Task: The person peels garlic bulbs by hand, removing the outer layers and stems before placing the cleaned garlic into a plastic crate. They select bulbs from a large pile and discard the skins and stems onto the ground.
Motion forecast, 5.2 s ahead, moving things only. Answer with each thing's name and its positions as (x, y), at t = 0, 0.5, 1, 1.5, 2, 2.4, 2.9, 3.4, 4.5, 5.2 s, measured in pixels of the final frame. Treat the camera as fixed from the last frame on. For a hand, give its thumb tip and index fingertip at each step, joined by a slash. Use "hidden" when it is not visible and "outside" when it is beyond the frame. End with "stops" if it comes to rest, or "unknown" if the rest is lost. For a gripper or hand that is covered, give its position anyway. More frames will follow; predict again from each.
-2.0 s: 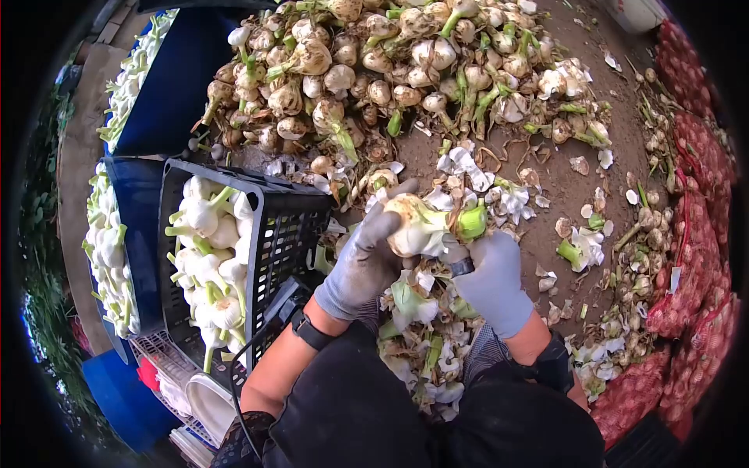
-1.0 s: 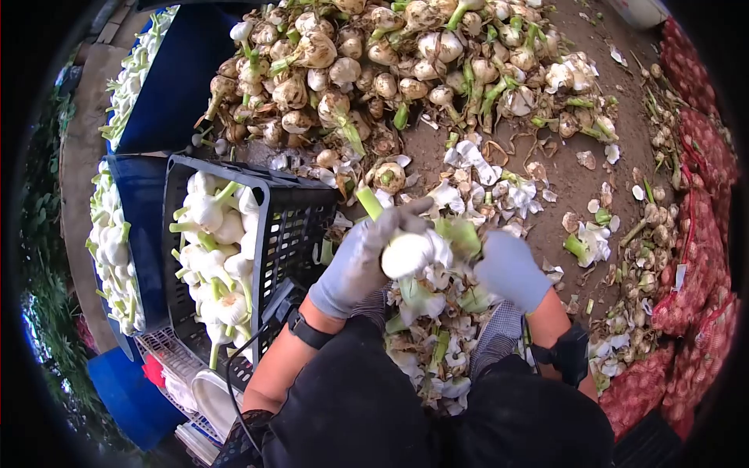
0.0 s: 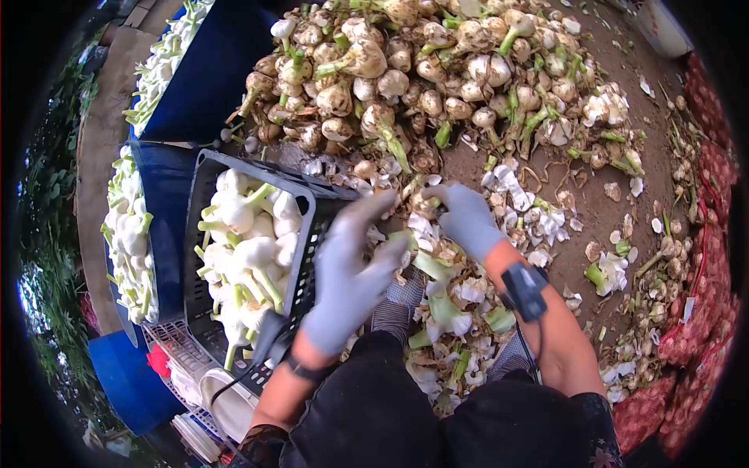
garlic bulb with green stem: (426, 202) (451, 238) (468, 246) (466, 251) (433, 207) (444, 205) outside hidden hidden hidden
small garlic bulb with thin stem: (365, 170) (365, 170) (365, 170) (365, 170) (365, 170) (365, 170) (365, 170) (365, 170) (468, 211) (505, 242)
small dark knife: (484, 301) (483, 248) (492, 277) (483, 281) (508, 280) (533, 279) hidden hidden hidden (536, 257)
left hand: (388, 244)/(377, 196) (456, 260)/(448, 212) (438, 223)/(466, 213) (482, 260)/(471, 216) (401, 192)/(431, 183) (429, 192)/(446, 190) outside (402, 191)/(383, 176) (469, 222)/(469, 197) (514, 261)/(508, 231)
right hand: (445, 211)/(436, 192) (465, 232)/(453, 236) (483, 260)/(484, 251) (477, 270)/(474, 257) (479, 326)/(467, 319) (499, 258)/(481, 239) (493, 248)/(478, 236) (503, 258)/(494, 241) (508, 239)/(498, 227) (525, 238)/(511, 244)

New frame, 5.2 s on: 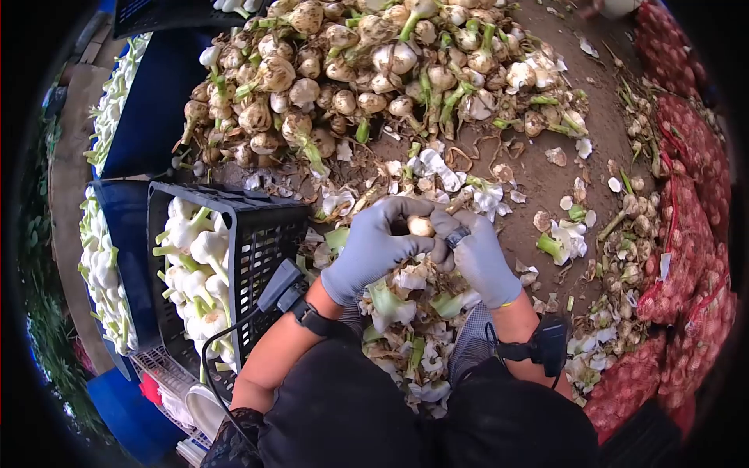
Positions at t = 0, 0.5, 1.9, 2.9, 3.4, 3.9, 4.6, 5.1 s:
small garlic bulb with thin stem: (420, 226) (414, 226) (410, 212) (433, 233) (423, 217) outside hidden hidden
garlic bulb with green stem: hidden hidden hidden hidden hidden hidden (514, 163) (443, 212)
small dark knife: (456, 236) (448, 239) (452, 251) (462, 234) (482, 227) hidden hidden (485, 226)
left hand: (432, 244)/(424, 214) (425, 243)/(423, 205) (420, 232)/(404, 197) (432, 241)/(438, 219) (401, 211)/(413, 195) (195, 36)/outside (457, 195)/(447, 159) (455, 238)/(453, 190)
right hand: (438, 218)/(429, 227) (432, 226)/(426, 217) (448, 229)/(447, 197) (459, 217)/(456, 201) (483, 216)/(474, 212) (482, 218)/(479, 202) (533, 183)/(534, 171) (471, 209)/(454, 213)

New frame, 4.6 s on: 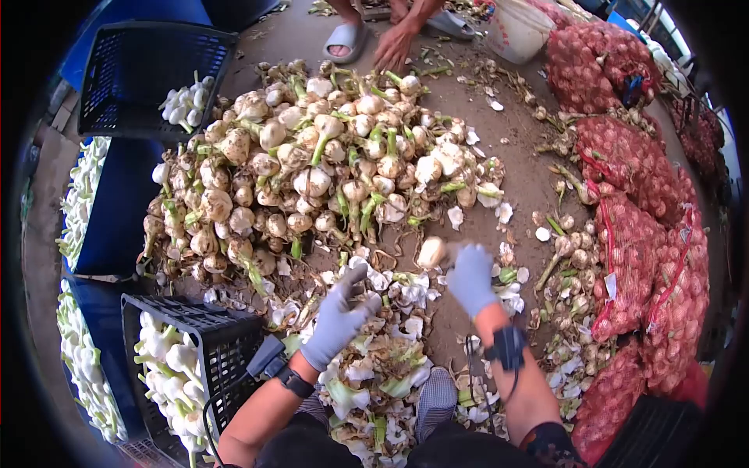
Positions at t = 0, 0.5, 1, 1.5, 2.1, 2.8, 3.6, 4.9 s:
garlic bulb with green stem: (433, 252) (363, 320) (362, 328) (362, 316) (351, 324) (153, 113) hidden hidden
garlic bulb with green stem: hidden hidden hidden hidden hidden hidden (379, 322) (355, 318)
small dark knife: hidden (401, 325) (398, 327) (393, 332) hidden hidden (414, 325) (392, 339)
left hand: (377, 300)/(365, 270) (373, 342)/(369, 300) (366, 353)/(364, 295) (331, 312)/(360, 293) (366, 333)/(365, 316) (140, 168)/(168, 140) (393, 343)/(387, 292) (325, 303)/(363, 295)
right hand: (454, 265)/(453, 254) (386, 314)/(374, 318) (380, 313)/(372, 324) (380, 317)/(386, 316) (382, 342)/(372, 328) (405, 354)/(390, 332) (396, 306)/(389, 318) (378, 317)/(383, 310)

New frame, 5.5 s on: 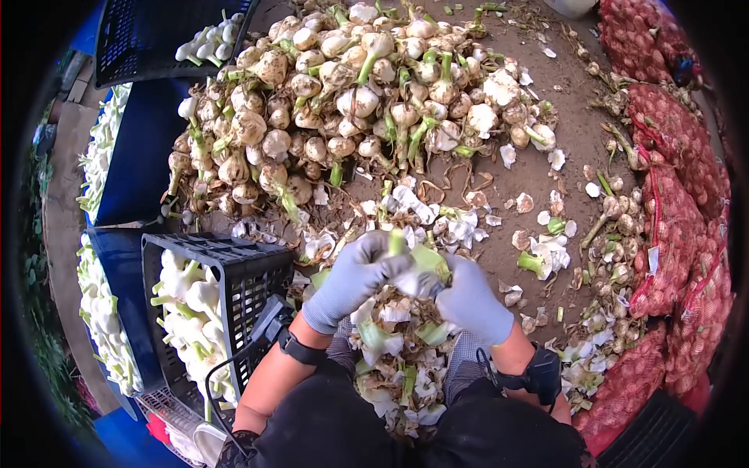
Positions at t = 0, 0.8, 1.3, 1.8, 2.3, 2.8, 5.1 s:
garlic bulb with green stem: (404, 269) (326, 140) (174, 21) hidden hidden hidden hidden
garlic bulb with long green stem: hidden hidden (445, 158) (407, 245) (404, 258) (396, 254) (151, 25)
small dark knife: hidden hidden hidden (444, 257) (445, 269) (435, 270) hidden
left hand: (404, 258)/(405, 253) (284, 114)/(309, 109) (389, 175)/(384, 152) (421, 266)/(412, 224) (397, 255)/(410, 228) (412, 269)/(393, 212) (403, 186)/(392, 155)
right hand: (426, 281)/(420, 263) (440, 310)/(443, 291) (471, 168)/(464, 155) (427, 238)/(416, 245) (429, 254)/(423, 259) (421, 258)/(413, 248) (450, 204)/(443, 185)

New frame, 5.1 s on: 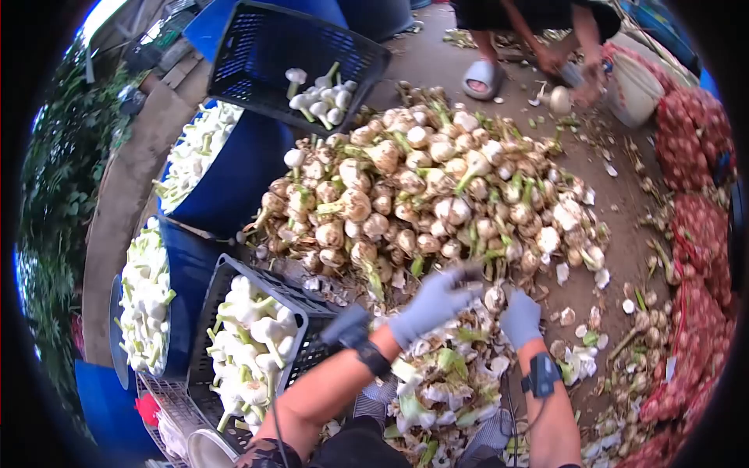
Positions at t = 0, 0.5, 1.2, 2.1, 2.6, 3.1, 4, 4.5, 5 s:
garlic bulb with green stem: (496, 298) (475, 343) (464, 347) (452, 334) (449, 357) (441, 324) (445, 345) (445, 330) (324, 88)
small dark knife: hidden (507, 354) (490, 358) (474, 368) (476, 372) (480, 377) hidden hidden hidden
left hand: (479, 294)/(475, 266) (477, 365)/(476, 317) (463, 367)/(466, 324) (441, 338)/(447, 325) (447, 342)/(462, 340) (423, 309)/(445, 304) (451, 347)/(451, 334) (427, 310)/(440, 308) (423, 268)/(433, 260)
right hand: (507, 310)/(504, 294) (491, 341)/(482, 336) (479, 342)/(469, 348) (464, 358)/(459, 351) (498, 350)/(501, 344) (453, 372)/(466, 336) (460, 344)/(461, 332) (518, 349)/(512, 337) (498, 315)/(490, 296)

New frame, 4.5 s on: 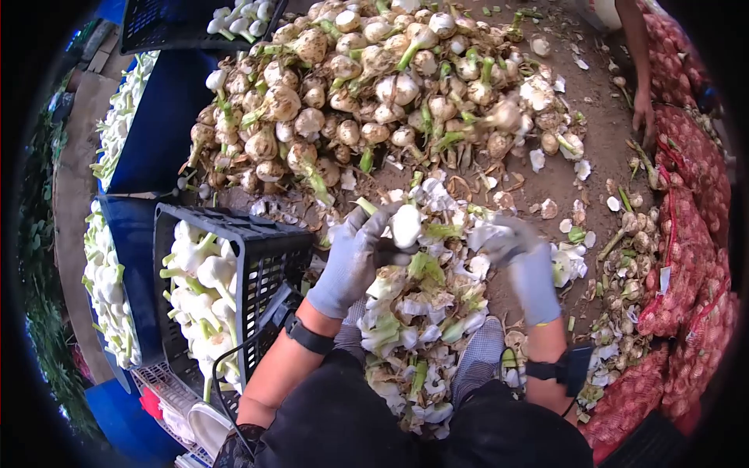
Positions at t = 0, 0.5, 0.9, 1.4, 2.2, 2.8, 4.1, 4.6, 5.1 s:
garlic bulb with green stem: (405, 226) outside hidden hidden hidden hidden hidden hidden hidden
garlic bulb with dry stem: hidden hidden (486, 242) (437, 267) (427, 262) (423, 243) (398, 242) (407, 249) (413, 225)
small dark knife: hidden hidden (515, 242) (469, 269) (462, 270) (456, 264) (428, 328) (431, 281) (456, 274)
left hand: (379, 203)/(397, 201) (362, 147)/(376, 139) (443, 302)/(440, 279) (442, 288)/(447, 233) (433, 285)/(437, 242) (429, 253)/(421, 214) (376, 211)/(400, 222) (397, 220)/(410, 229) (393, 211)/(416, 216)
right hand: (500, 245)/(491, 230) (470, 208)/(457, 185) (488, 243)/(486, 217) (453, 250)/(449, 263) (448, 256)/(441, 265) (442, 257)/(433, 240) (409, 327)/(394, 309) (416, 268)/(423, 266) (441, 248)/(441, 218)

